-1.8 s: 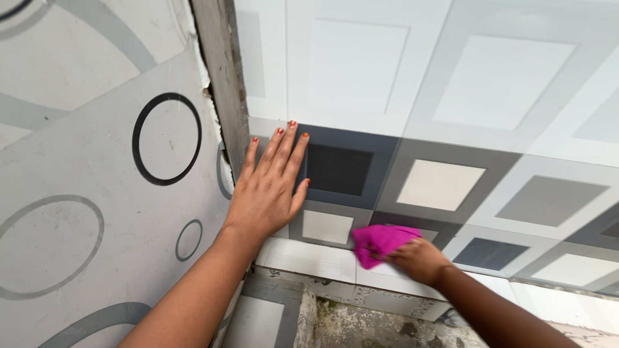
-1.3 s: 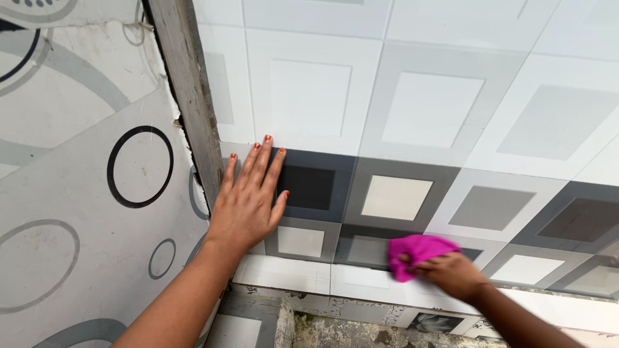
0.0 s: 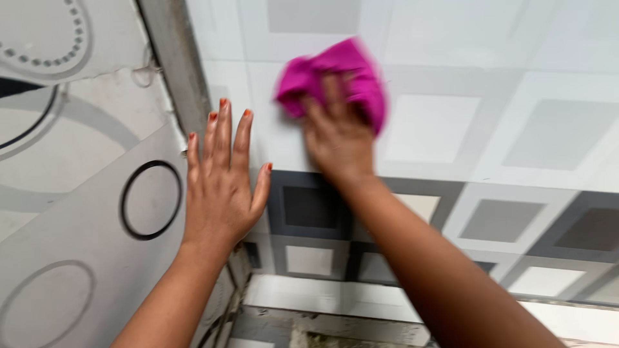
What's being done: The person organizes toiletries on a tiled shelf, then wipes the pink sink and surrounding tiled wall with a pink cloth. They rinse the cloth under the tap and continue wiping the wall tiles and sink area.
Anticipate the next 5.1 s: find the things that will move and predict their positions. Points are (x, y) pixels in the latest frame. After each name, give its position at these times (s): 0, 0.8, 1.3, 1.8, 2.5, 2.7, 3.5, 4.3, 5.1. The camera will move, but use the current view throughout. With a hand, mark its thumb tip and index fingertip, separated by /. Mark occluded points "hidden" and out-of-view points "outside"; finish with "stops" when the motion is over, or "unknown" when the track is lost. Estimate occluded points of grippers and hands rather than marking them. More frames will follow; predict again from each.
pink cloth: (332, 84) (376, 264) (555, 237) (452, 256) (527, 201) (468, 212) (534, 269) outside outside
left hand: (268, 166)/(246, 112) (284, 187)/(280, 144) (396, 223)/(402, 181) (490, 213)/(508, 172) (508, 187)/(543, 151) (528, 176)/(564, 136) (560, 183)/(598, 146) outside outside
right hand: (311, 129)/(310, 108) (387, 276)/(371, 275) (530, 251)/(528, 236) (459, 250)/(463, 245) (485, 217)/(506, 192) (455, 231)/(449, 213) (542, 239)/(530, 240) outside outside

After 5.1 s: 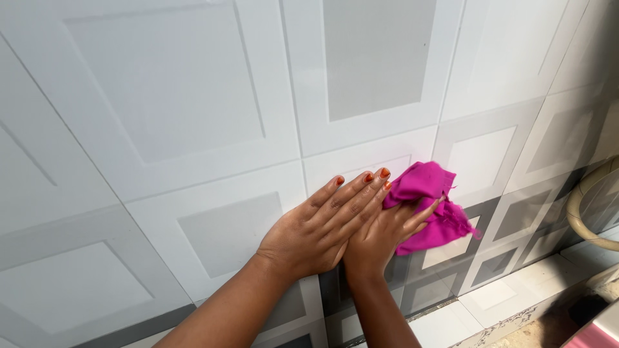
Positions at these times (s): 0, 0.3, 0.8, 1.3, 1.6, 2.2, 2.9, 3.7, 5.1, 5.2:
pink cloth: (427, 205) (499, 174) (494, 277) (286, 305) (434, 168) (359, 161) outside outside outside outside
left hand: (355, 231)/(381, 189) (362, 177)/(395, 121) (373, 164)/(407, 100) (251, 100)/outside unknown
right hand: (371, 202)/(398, 182) (462, 170)/(465, 161) (523, 220)/(509, 227) (287, 304)/(293, 273) (379, 169)/(384, 174) (336, 188)/(342, 181) (3, 60)/outside outside (582, 43)/(612, 27) outside

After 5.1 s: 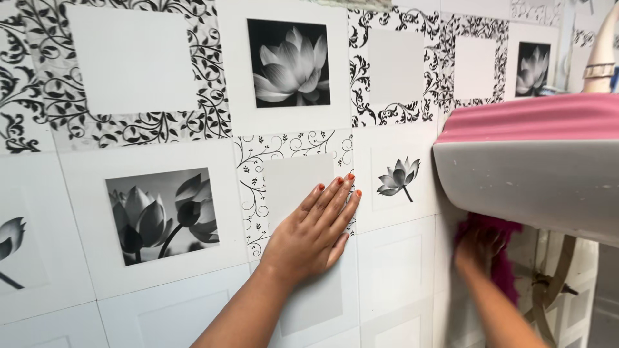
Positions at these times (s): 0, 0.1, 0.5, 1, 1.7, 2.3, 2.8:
pink cloth: (491, 246) (501, 249) (488, 331) (396, 245) outside outside outside
left hand: (344, 234)/(354, 192) (345, 232)/(355, 190) (345, 233)/(356, 191) (345, 236)/(355, 194) outside outside outside
right hand: (456, 237)/(469, 227) (473, 222)/(490, 212) (480, 278)/(487, 289) (373, 245)/(381, 227) outside outside outside

